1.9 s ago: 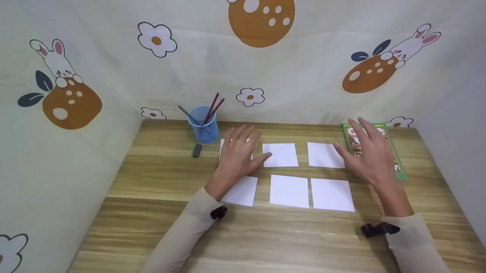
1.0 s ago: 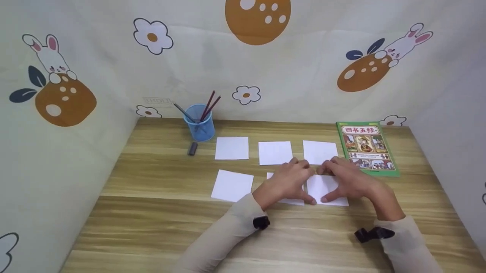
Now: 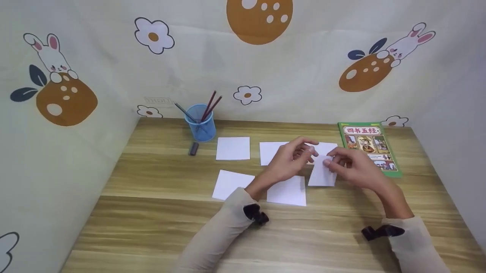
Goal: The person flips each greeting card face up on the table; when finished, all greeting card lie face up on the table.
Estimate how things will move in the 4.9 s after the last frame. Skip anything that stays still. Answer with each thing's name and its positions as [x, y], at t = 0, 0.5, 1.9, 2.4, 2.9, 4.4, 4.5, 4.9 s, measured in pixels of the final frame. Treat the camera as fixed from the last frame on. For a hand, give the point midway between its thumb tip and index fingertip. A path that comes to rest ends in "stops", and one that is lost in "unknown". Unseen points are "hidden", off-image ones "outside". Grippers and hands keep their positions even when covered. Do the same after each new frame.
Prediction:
sunflower greeting card: [323, 171] [329, 175] [328, 181] [322, 180] stops
pink carnation greeting card: [286, 190] [286, 190] [286, 190] [283, 185] [280, 182] [281, 172] [281, 175] [283, 180]
left hand: [314, 152] [318, 163] [304, 179] [277, 183] [274, 180] [277, 151] [277, 152] [274, 161]
right hand: [322, 165] [330, 169] [319, 172] [298, 178] [284, 176] [285, 164] [285, 165] [277, 172]

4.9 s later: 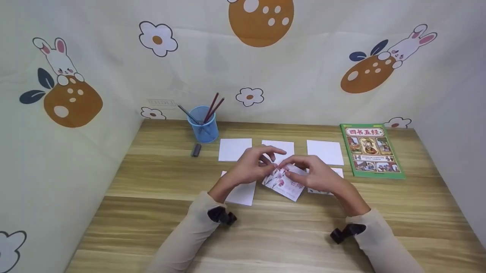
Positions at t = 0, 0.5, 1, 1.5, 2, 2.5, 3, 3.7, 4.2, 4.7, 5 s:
plum blossom greeting card: [238, 189] [238, 189] [238, 189] [238, 189] [238, 189] [236, 188] [236, 186] [238, 175] [247, 172] [240, 179] [238, 179]
left hand: [276, 162] [267, 171] [267, 172] [270, 177] [260, 176] [237, 186] [236, 185] [242, 156] [239, 164] [233, 170] [229, 173]
right hand: [279, 173] [282, 176] [284, 175] [285, 175] [284, 171] [255, 181] [241, 190] [237, 169] [244, 167] [245, 182] [244, 185]

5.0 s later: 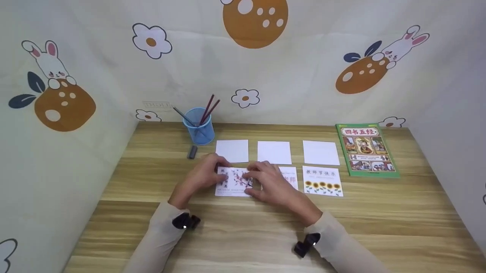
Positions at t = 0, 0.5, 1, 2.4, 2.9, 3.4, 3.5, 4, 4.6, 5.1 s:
calligraphy greeting card (桃李满天下): [320, 152] [320, 152] [320, 152] [320, 152] [320, 152] [329, 154] [328, 152] [328, 141] [321, 148] [320, 154]
left hand: [226, 175] [228, 173] [255, 167] [312, 162] [312, 161] [324, 156] [325, 156] [318, 160] [314, 161] [315, 168]
right hand: [240, 187] [238, 186] [270, 164] [319, 157] [319, 158] [321, 156] [324, 151] [328, 142] [323, 151] [319, 158]

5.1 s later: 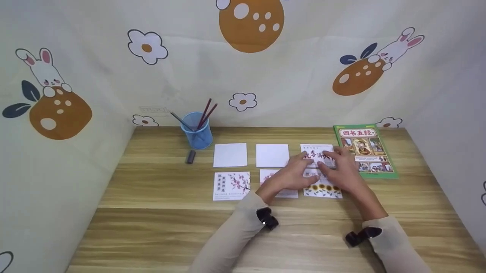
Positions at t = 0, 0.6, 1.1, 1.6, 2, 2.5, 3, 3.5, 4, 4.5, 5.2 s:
calligraphy greeting card (老师您辛苦了): [273, 155] [273, 155] [273, 155] [273, 155] [272, 155] [273, 155] [279, 149] [279, 140] [283, 145] [275, 155] [277, 155]
left hand: [313, 171] [301, 164] [264, 160] [260, 162] [263, 163] [263, 158] [267, 148] [271, 158] [266, 155] [272, 164] [272, 177]
right hand: [318, 161] [317, 161] [312, 155] [274, 158] [275, 162] [276, 162] [278, 158] [278, 148] [289, 143] [280, 163] [277, 166]

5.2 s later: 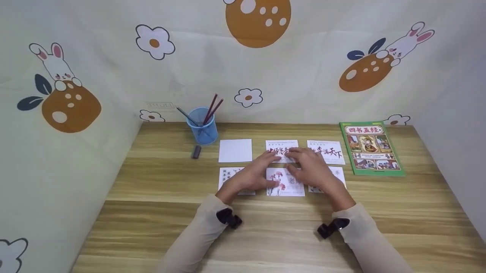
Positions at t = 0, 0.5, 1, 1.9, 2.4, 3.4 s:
calligraphy greeting card (师恩难忘): [235, 150] [235, 150] [235, 151] [241, 148] [245, 143] [240, 148]
left hand: [277, 173] [265, 159] [224, 156] [232, 149] [241, 152] [231, 162]
right hand: [281, 162] [275, 158] [240, 164] [236, 162] [247, 149] [246, 156]

